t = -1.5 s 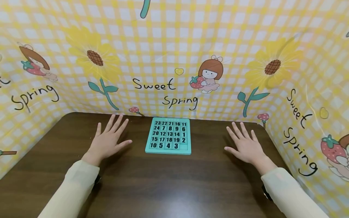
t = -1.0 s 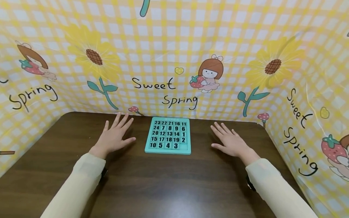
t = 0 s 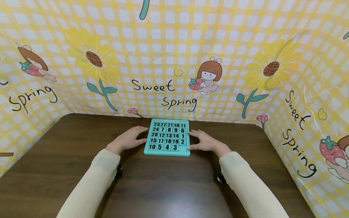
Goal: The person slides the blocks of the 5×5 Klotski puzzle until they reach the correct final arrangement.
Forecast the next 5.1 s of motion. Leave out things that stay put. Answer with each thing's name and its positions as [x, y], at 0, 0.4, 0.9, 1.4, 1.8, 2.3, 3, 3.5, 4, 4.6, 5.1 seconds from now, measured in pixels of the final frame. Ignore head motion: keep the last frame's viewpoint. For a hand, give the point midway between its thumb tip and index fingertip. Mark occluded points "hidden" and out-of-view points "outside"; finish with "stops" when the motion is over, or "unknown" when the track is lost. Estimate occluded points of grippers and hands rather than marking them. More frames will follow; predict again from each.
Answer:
teal sliding number puzzle board: [168, 136] [168, 136] [169, 137] [172, 141] [173, 144] [176, 149] [181, 159] [183, 164] [183, 166] stops
left hand: [142, 134] [146, 134] [147, 137] [148, 142] [149, 145] [151, 151] [154, 161] [155, 167] [154, 169] [170, 178] [178, 187]
right hand: [182, 139] [180, 140] [182, 142] [185, 146] [186, 150] [190, 156] [195, 166] [198, 172] [200, 171] unknown

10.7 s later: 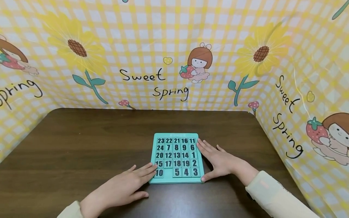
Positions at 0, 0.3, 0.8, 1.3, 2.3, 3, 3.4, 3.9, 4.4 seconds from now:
left hand: [149, 181] [153, 181] [156, 179] [154, 170] [152, 179] unknown

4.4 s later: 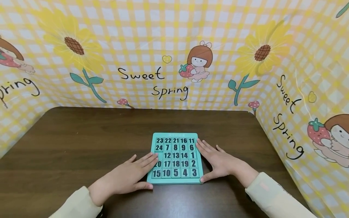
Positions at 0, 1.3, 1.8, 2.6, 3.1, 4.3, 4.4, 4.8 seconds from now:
left hand: [152, 171] [155, 165] [152, 163] unknown

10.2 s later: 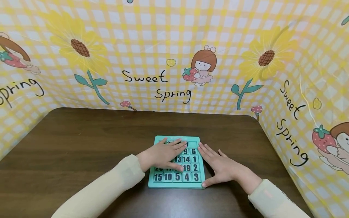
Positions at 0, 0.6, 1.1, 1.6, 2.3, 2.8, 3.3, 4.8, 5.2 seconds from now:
left hand: [180, 156] [186, 164] [185, 158] [185, 158] unknown

